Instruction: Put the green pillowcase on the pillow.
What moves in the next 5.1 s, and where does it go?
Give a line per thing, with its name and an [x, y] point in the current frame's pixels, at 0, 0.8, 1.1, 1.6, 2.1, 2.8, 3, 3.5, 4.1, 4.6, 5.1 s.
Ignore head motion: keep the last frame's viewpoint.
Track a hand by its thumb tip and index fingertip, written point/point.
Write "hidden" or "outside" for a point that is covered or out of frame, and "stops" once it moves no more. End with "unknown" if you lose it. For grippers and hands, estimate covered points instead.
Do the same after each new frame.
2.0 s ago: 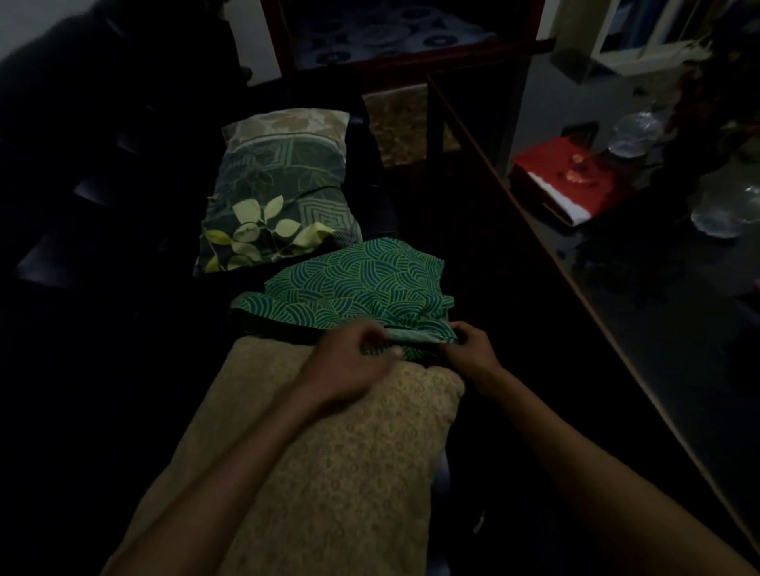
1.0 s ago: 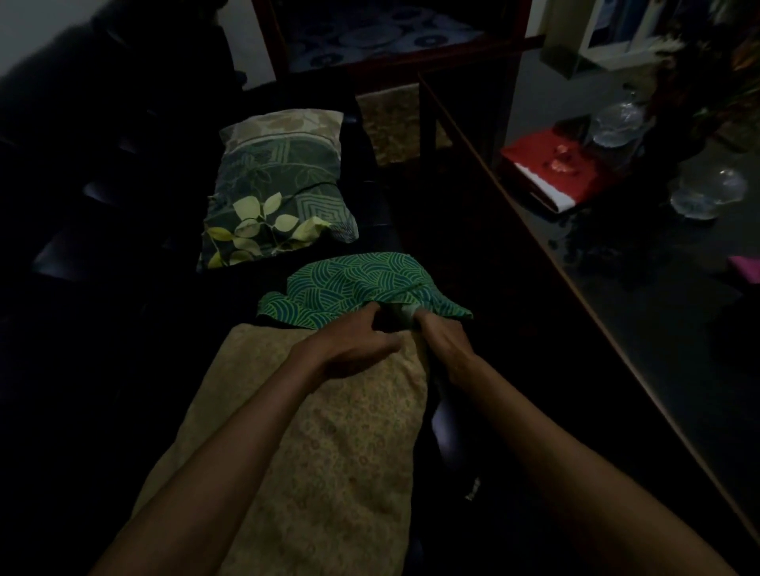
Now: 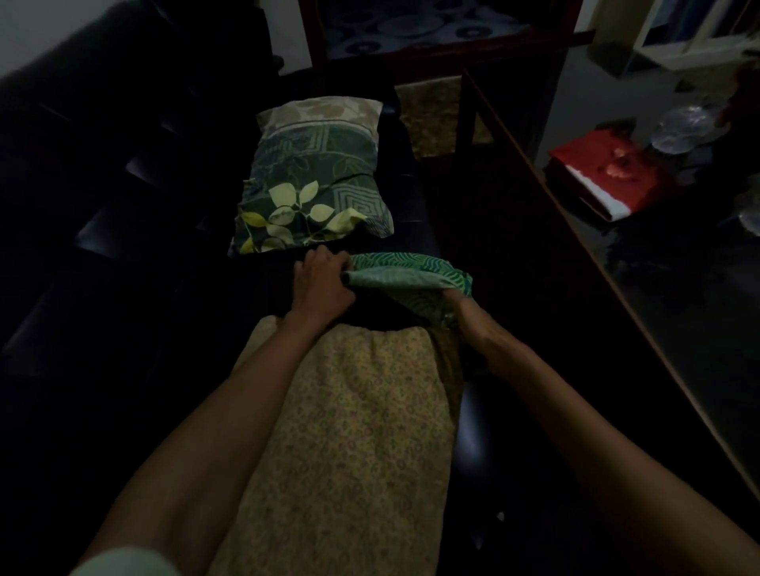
green patterned pillowcase: [404, 277] [392, 296] [393, 306] [380, 327] [406, 333] [322, 346] [326, 355] [335, 384] [377, 434] [370, 404] [375, 259]
tan floral pillow: [350, 445] [350, 445] [350, 445] [317, 490] [298, 513] [299, 530] [288, 553] outside outside outside outside
left hand: [344, 290]/[348, 270] [286, 306]/[301, 287] [289, 315]/[288, 295] [256, 320]/[268, 314] [277, 312]/[285, 281] [241, 395]/[260, 365] [271, 405]/[257, 376] [251, 397]/[250, 395] [321, 442]/[325, 399] [378, 526]/[354, 496] [396, 465]/[354, 353]
right hand: [441, 281]/[432, 298] [474, 342]/[470, 344] [481, 393]/[480, 378] [433, 406]/[449, 397] [268, 370]/[313, 281] [313, 369]/[331, 326] [333, 383]/[335, 351] [342, 398]/[351, 349] outside [431, 428]/[472, 425] [367, 277]/[482, 220]

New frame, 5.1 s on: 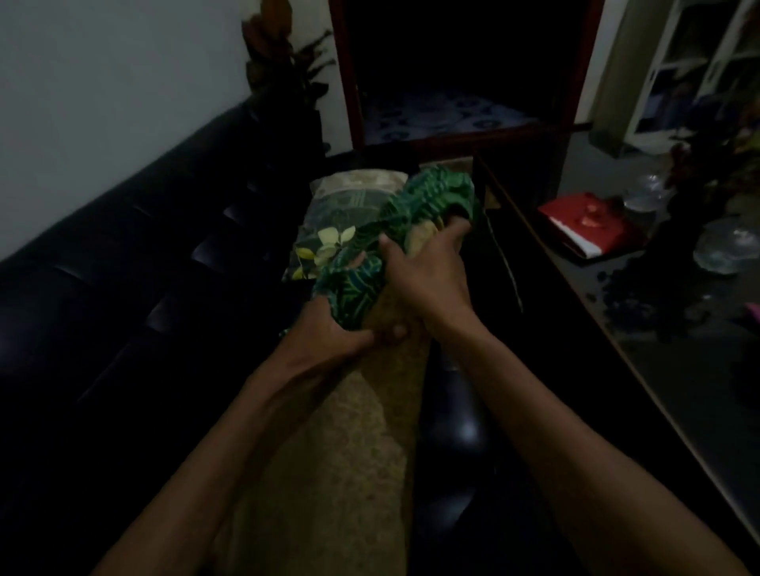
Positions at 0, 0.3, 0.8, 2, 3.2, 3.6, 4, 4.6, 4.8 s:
green patterned pillowcase: [392, 226] [426, 162] [356, 202] [302, 288] [387, 322] [379, 338] [386, 333] [399, 320] [397, 327]
tan floral pillow: [338, 439] [364, 365] [376, 393] [447, 421] [516, 492] [537, 498] [520, 474] [524, 464] [529, 465]
left hand: [398, 326]/[379, 283] [346, 261]/[348, 248] [367, 285]/[335, 264] [336, 316]/[335, 294] [405, 409]/[377, 414] [440, 463]/[441, 449] [372, 410]/[366, 423] [381, 343]/[383, 351] [391, 385]/[375, 365]
right hand: [387, 231]/[445, 214] [310, 203]/[366, 143] [369, 256]/[371, 247] [438, 280]/[458, 279] [425, 383]/[427, 354] [428, 371]/[436, 362] [399, 413]/[394, 375] [399, 400]/[407, 360] [400, 399]/[406, 364]

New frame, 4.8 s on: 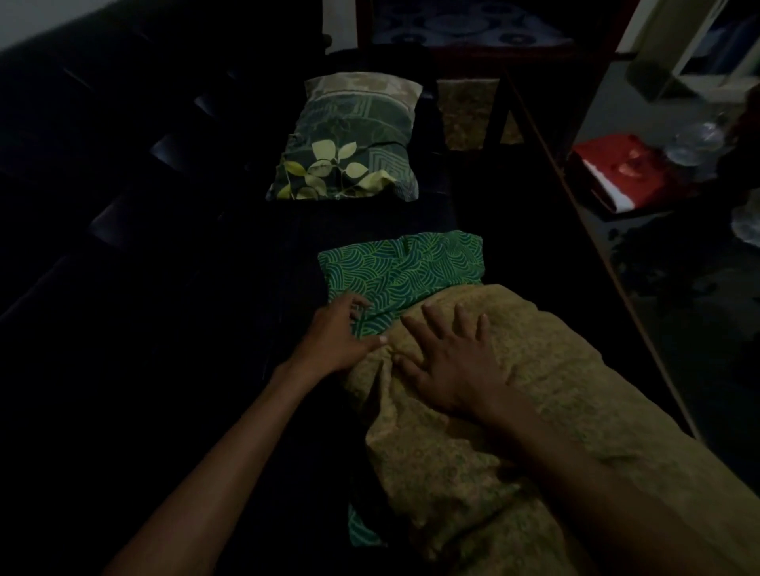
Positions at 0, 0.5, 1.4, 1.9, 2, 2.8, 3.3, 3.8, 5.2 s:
green patterned pillowcase: [401, 268] [410, 264] [417, 253] [443, 267] [440, 273] [416, 291] [428, 335] [424, 334] [416, 308]
tan floral pillow: [528, 433] [534, 437] [483, 390] [510, 406] [520, 423] [548, 484] [575, 533] [574, 548] [465, 506]
left hand: [387, 335]/[371, 309] [404, 304]/[397, 310] [397, 286]/[401, 273] [375, 305]/[383, 281] [355, 325]/[362, 289] [388, 359]/[389, 358] [412, 438]/[404, 437] [429, 444]/[420, 429] [369, 402]/[343, 391]
right hand: [398, 353]/[407, 312] [406, 347]/[409, 321] [469, 256]/[483, 242] [541, 305]/[541, 277] [545, 311]/[536, 280] [538, 300]/[538, 284] [554, 357]/[546, 323] [536, 360]/[529, 340] [496, 357]/[517, 346]

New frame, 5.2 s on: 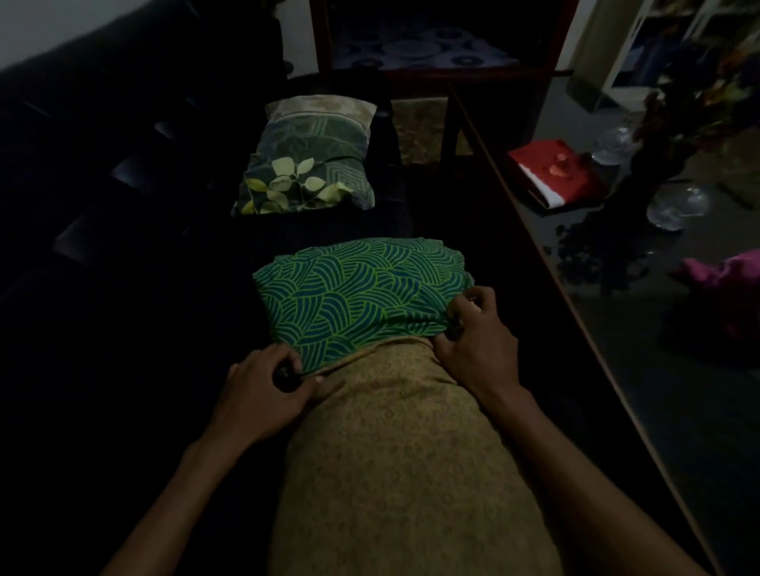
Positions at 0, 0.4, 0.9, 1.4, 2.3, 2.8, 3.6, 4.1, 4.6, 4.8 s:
green patterned pillowcase: [359, 295] [362, 294] [367, 283] [407, 272] [423, 274] [411, 267] [423, 307] [417, 315] [418, 311] [408, 306]
tan floral pillow: [410, 463] [404, 465] [434, 436] [305, 431] [378, 443] [336, 445] [364, 481] [364, 506] [368, 462] [378, 461]
left hand: [320, 379]/[297, 373] [333, 376]/[323, 379] [419, 336]/[411, 320] [290, 323]/[305, 301] [428, 314]/[421, 277] [350, 252]/[362, 233] [383, 348]/[397, 337] [398, 385]/[404, 376] [398, 314]/[395, 323] [391, 335]/[383, 351]
right hand: [433, 333]/[450, 322] [439, 330]/[440, 315] [457, 309]/[462, 317] [356, 321]/[378, 313] [452, 337]/[452, 327] [408, 392]/[390, 384] [443, 398]/[436, 396] [459, 336]/[469, 330] [458, 303]/[469, 301] [441, 294]/[447, 292]

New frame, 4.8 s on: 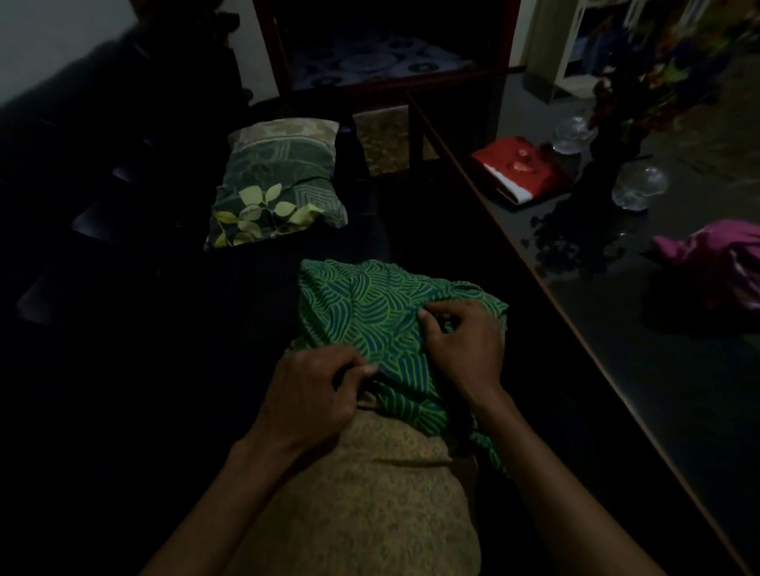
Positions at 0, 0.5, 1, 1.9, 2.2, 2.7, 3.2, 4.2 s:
green patterned pillowcase: [386, 327] [374, 336] [392, 328] [385, 330] [349, 261] [351, 290] [338, 315] [345, 111]
tan floral pillow: [374, 493] [367, 503] [349, 491] [346, 468] [299, 410] [284, 460] [269, 495] [428, 358]
left hand: [370, 361]/[365, 378] [379, 383]/[369, 406] [324, 334]/[322, 342] [324, 297]/[317, 308] [303, 220]/[294, 218] [274, 315]/[269, 297] [252, 362]/[241, 334] [355, 160]/[327, 179]
right hand: [419, 309]/[425, 305] [403, 318]/[410, 323] [407, 355]/[406, 360] [433, 326]/[451, 317] [410, 271]/[409, 263] [320, 336]/[315, 323] [278, 378]/[291, 356] [469, 204]/[448, 202]

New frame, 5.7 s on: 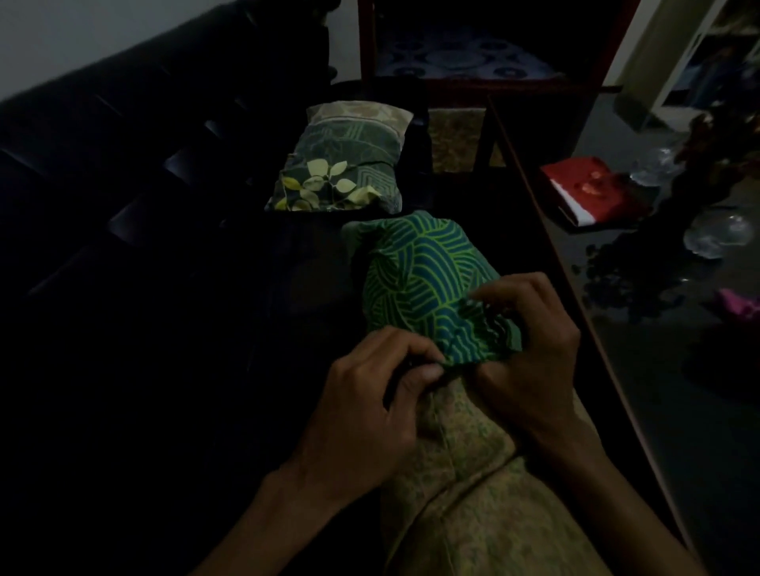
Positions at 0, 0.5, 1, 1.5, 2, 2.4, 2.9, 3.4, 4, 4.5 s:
green patterned pillowcase: [430, 283] [415, 315] [413, 325] [414, 331] [384, 330] [401, 318] [431, 266] [496, 249] [439, 272] [418, 293]
tan floral pillow: [481, 487] [491, 540] [478, 530] [468, 496] [445, 485] [446, 498] [459, 487] [481, 460] [454, 473] [462, 525]
left hand: [432, 356]/[435, 357] [417, 399]/[432, 387] [400, 355]/[411, 347] [396, 244]/[394, 205] [371, 317]/[334, 301] [388, 287]/[374, 296] [424, 256]/[413, 258] [473, 243]/[451, 222] [386, 343]/[384, 332] [396, 375]/[381, 364]
right hand: [463, 323]/[472, 300] [483, 406]/[454, 378] [442, 313]/[439, 314] [429, 333]/[438, 319] [412, 308]/[409, 304] [428, 354]/[438, 343] [419, 331]/[429, 346] [470, 298]/[472, 308] [429, 317]/[439, 308] [413, 347]/[434, 371]

